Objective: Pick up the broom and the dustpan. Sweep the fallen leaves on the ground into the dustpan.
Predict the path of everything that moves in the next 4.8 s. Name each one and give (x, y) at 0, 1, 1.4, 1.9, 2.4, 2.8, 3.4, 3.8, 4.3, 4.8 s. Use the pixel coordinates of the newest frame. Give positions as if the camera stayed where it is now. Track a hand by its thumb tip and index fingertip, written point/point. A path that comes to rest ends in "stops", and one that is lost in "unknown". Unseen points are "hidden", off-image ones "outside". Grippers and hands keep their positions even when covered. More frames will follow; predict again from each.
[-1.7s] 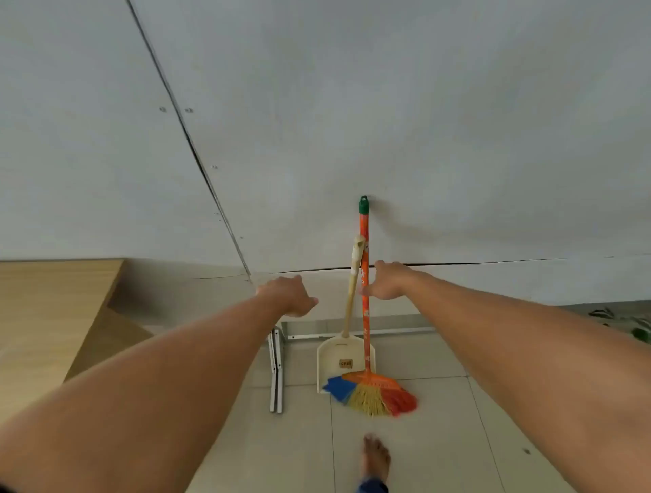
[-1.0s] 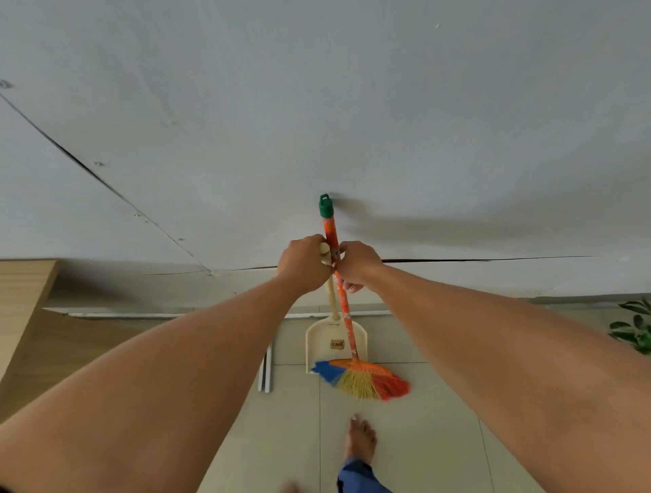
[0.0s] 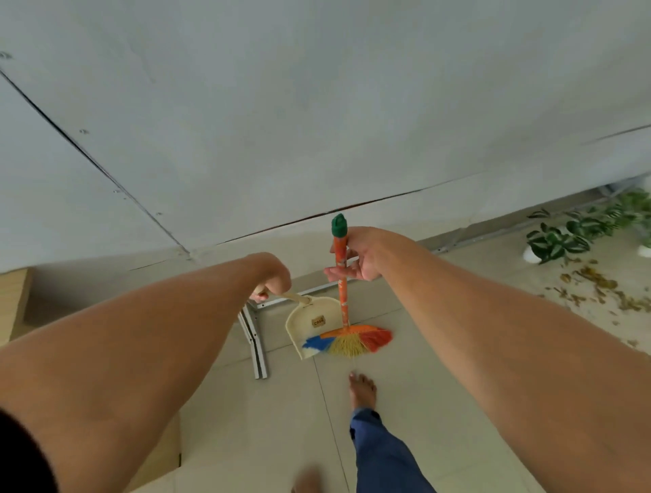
orange broom with multicolored bristles: (345, 310) outside outside outside outside outside outside outside outside outside
cream long-handled dustpan: (315, 318) outside outside outside outside outside outside outside outside outside
pile of dry leaves and twigs: (602, 292) (602, 292) (602, 292) (602, 292) (602, 292) (602, 292) outside (628, 349) stops
left hand: (273, 281)/(268, 289) outside outside unknown
right hand: (333, 257)/(330, 261) outside outside outside outside outside outside outside outside outside

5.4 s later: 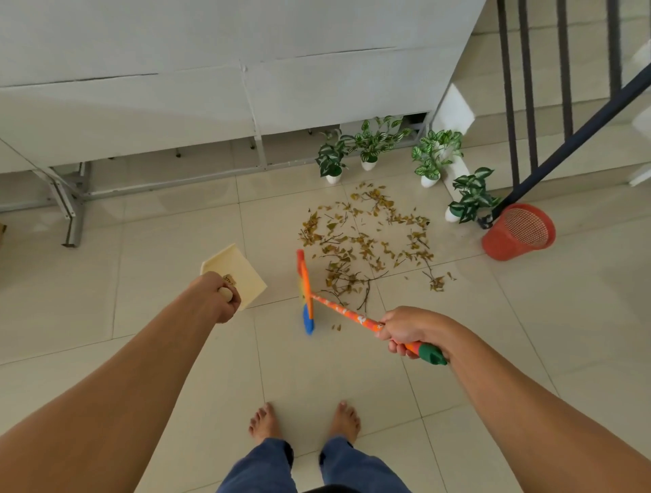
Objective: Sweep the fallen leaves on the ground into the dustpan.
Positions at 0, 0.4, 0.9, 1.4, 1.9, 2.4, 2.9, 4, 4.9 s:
orange broom with multicolored bristles: (341, 310) (388, 305) (405, 292) (444, 307) (367, 300) (350, 286) (412, 269) (513, 246) (524, 215)
cream long-handled dustpan: (233, 280) (265, 275) (300, 271) (303, 238) (283, 229) (274, 214) (294, 205) (407, 194) hidden
pile of dry leaves and twigs: (364, 244) (388, 236) (407, 231) (384, 228) (356, 228) (345, 220) (360, 215) (409, 228) (386, 223)
right hand: (381, 334)/(378, 333) (419, 331)/(420, 332) (434, 318)/(436, 318) (425, 355)/(420, 357) (363, 335)/(355, 339) (348, 317)/(344, 318) (407, 305)/(404, 310) (516, 268)/(507, 273) (524, 227)/(521, 236)

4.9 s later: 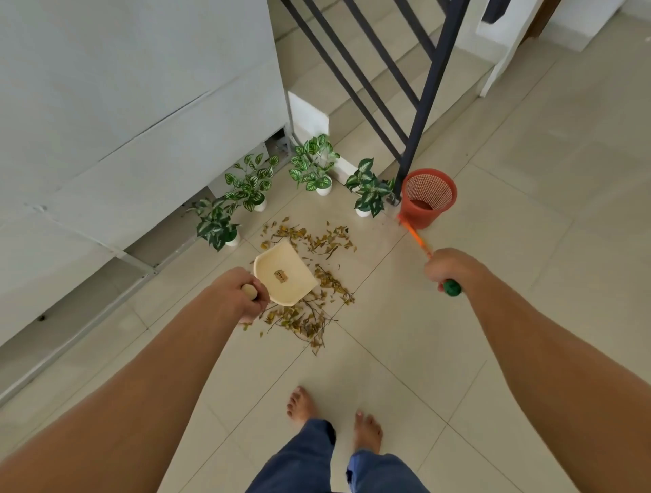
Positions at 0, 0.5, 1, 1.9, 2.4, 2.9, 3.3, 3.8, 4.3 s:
orange broom with multicolored bristles: (427, 251) (395, 245) (412, 221) (421, 245) (400, 250) (349, 229) (316, 249) (319, 222) (321, 200)
pile of dry leaves and twigs: (313, 288) (313, 288) (313, 288) (324, 287) (306, 284) (306, 284) (287, 285) (291, 282) (295, 277)
right hand: (435, 268)/(437, 273) (414, 257)/(415, 260) (425, 243)/(425, 245) (454, 255)/(457, 259) (416, 262)/(418, 268) (368, 239)/(372, 245) (345, 256)/(350, 259) (331, 233)/(336, 233) (340, 204)/(345, 203)

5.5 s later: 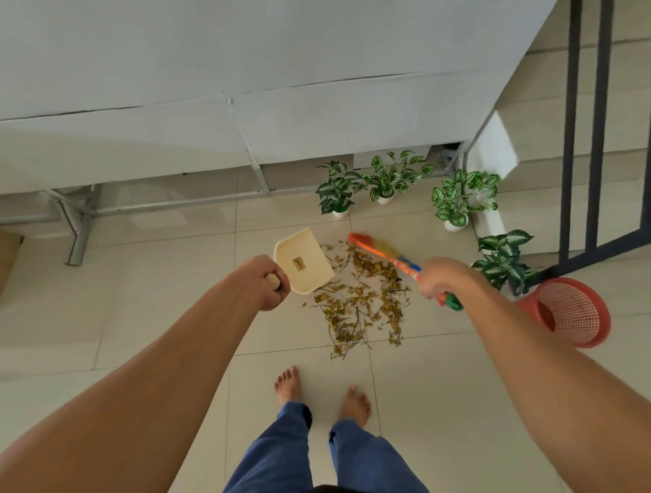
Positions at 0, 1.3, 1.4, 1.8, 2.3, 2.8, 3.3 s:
orange broom with multicolored bristles: (405, 267) (372, 292) (364, 296) (258, 284) (275, 312) (261, 292) (282, 299)
cream long-handled dustpan: (301, 262) (256, 276) (253, 277) (168, 273) (152, 288) (174, 292) (185, 289)
pile of dry leaves and twigs: (361, 296) (350, 302) (346, 301) (326, 301) (331, 301) (334, 304) (336, 305)
right hand: (433, 290)/(430, 281) (404, 329)/(409, 326) (392, 336)/(396, 333) (291, 311)/(295, 312) (302, 343)/(306, 346) (279, 315)/(279, 311) (299, 326)/(295, 319)

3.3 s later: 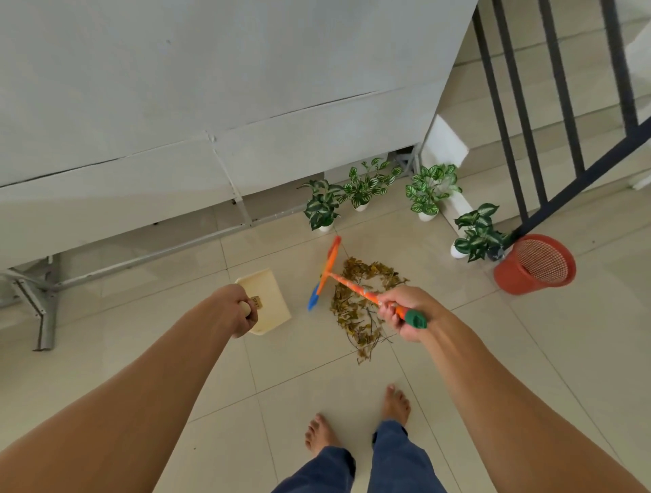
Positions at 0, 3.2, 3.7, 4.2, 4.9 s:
orange broom with multicolored bristles: (353, 287) (499, 314) (454, 332) (421, 367) (419, 347)
cream long-handled dustpan: (259, 302) (368, 348) (339, 339) (312, 330) (287, 336)
pile of dry leaves and twigs: (364, 302) (439, 318) (407, 324) (381, 327) (367, 324)
left hand: (252, 311)/(251, 303) (336, 321)/(329, 314) unknown
right hand: (379, 304)/(369, 301) (539, 346)/(547, 363) (479, 361)/(477, 368) (436, 393)/(435, 405) (440, 385)/(431, 387)

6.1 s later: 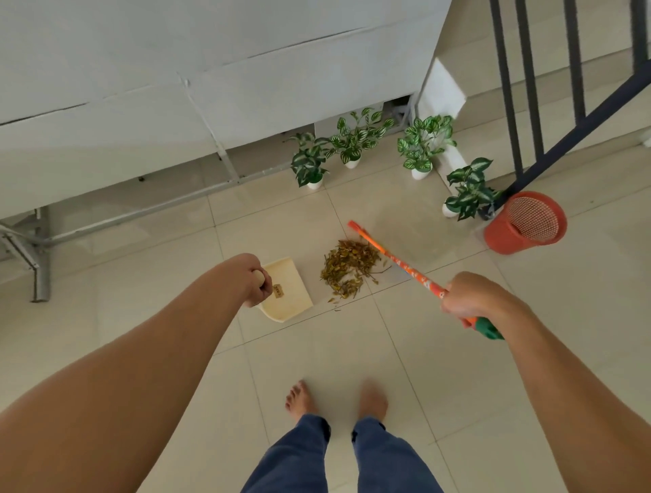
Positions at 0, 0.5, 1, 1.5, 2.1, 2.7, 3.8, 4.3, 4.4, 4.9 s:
orange broom with multicolored bristles: (411, 270) (410, 284) (400, 289) (370, 283) (322, 285) (297, 291) (357, 302) (290, 269) (291, 274) (346, 279)
cream long-handled dustpan: (280, 291) (300, 282) (302, 283) hidden hidden hidden hidden hidden hidden (274, 354)
pile of dry leaves and twigs: (349, 268) (357, 275) (357, 278) (336, 282) (301, 289) (289, 291) (290, 318) (279, 323) (280, 325) (296, 333)
left hand: (277, 273)/(272, 262) (291, 232)/(287, 234) (292, 230)/(289, 228) unknown
right hand: (448, 299)/(456, 314) (461, 317)/(458, 319) (438, 317)/(433, 317) (397, 325)/(395, 319) (350, 338)/(344, 322) (322, 343)/(319, 331) (392, 339)/(388, 339) (316, 289)/(314, 290) (311, 288)/(306, 287) (368, 292)/(360, 290)

